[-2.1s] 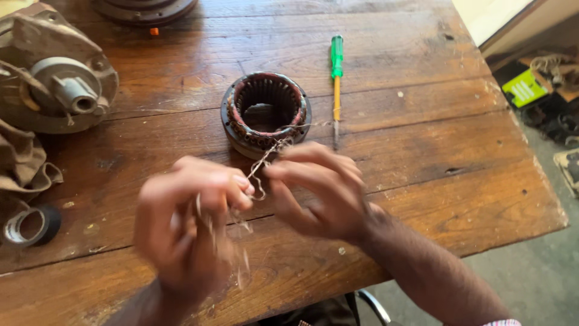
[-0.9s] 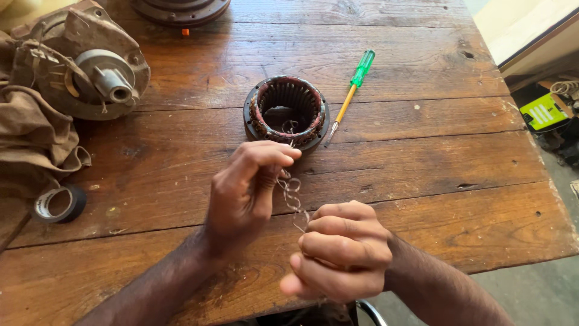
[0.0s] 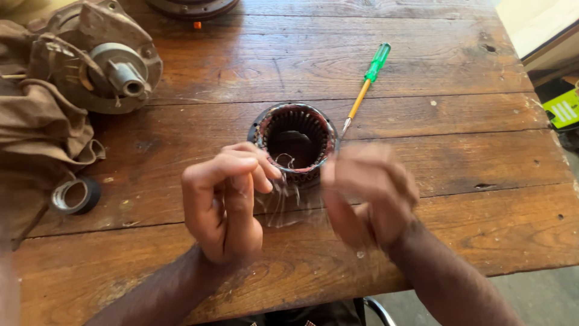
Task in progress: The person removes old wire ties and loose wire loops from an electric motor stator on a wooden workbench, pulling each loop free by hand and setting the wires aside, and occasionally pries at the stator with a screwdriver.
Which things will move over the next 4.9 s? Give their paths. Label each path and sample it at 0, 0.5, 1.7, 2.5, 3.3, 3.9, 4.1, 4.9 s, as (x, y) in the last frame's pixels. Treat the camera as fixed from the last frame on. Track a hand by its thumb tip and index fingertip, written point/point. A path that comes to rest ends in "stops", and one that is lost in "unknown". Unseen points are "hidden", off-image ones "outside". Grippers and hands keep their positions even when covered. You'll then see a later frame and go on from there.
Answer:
tangled bunch of crinkled wire: (294, 206) (326, 211) stops
thin wire tie strand: hidden (287, 168) (287, 178) (306, 180) (301, 176) (307, 178) (305, 181) (294, 177)
left hand: (245, 179)/(246, 169) (273, 180)/(278, 179) (300, 252)/(307, 236) (323, 254)/(332, 238) (320, 242)/(327, 225) (311, 240)/(313, 221) (310, 245)/(313, 225) (303, 240)/(308, 221)
right hand: (321, 201)/(321, 174) (289, 205)/(281, 144) (353, 127)/(351, 117) (300, 153)/(305, 145) (300, 159)/(301, 149) (302, 156)/(305, 148) (300, 155)/(305, 146) (305, 145)/(306, 146)

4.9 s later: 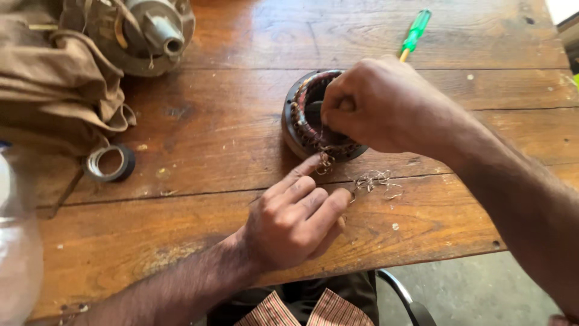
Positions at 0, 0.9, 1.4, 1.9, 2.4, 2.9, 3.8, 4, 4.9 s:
thin wire tie strand: (323, 149) (327, 139) (325, 135) (338, 130) (333, 141) (332, 143) (334, 138) (336, 142) (335, 143)
left hand: (336, 212)/(344, 193) (335, 210)/(341, 192) (318, 159)/(309, 129) (325, 145)/(321, 136) (318, 150)/(315, 141) (328, 155)/(322, 142) (328, 145)/(327, 134) (328, 148)/(328, 138) (327, 149)/(329, 139)
right hand: (337, 117)/(337, 117) (353, 106)/(349, 107) (354, 116)/(348, 117) (366, 93)/(358, 98) (361, 90)/(355, 96) (335, 153)/(338, 128) (342, 139)/(347, 128) (343, 140)/(349, 131) (339, 138)/(348, 135)

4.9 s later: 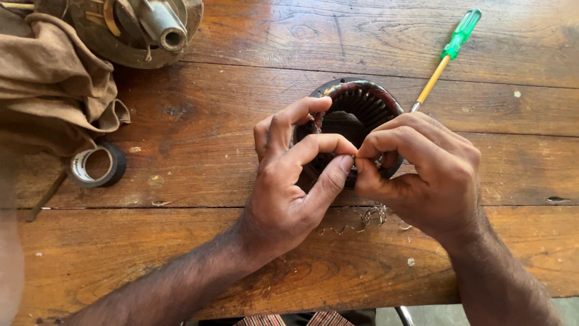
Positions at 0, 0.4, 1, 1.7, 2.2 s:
thin wire tie strand: (356, 158) (352, 155) (352, 151) (351, 148) (354, 137)
left hand: (346, 165)/(349, 153) (345, 164)/(348, 150) (344, 158)/(345, 145) (345, 160)/(346, 144) (335, 157)/(336, 144)
right hand: (360, 151)/(371, 151) (358, 155)/(365, 147) (361, 150)/(367, 142) (355, 149)/(364, 139) (359, 156)/(377, 150)

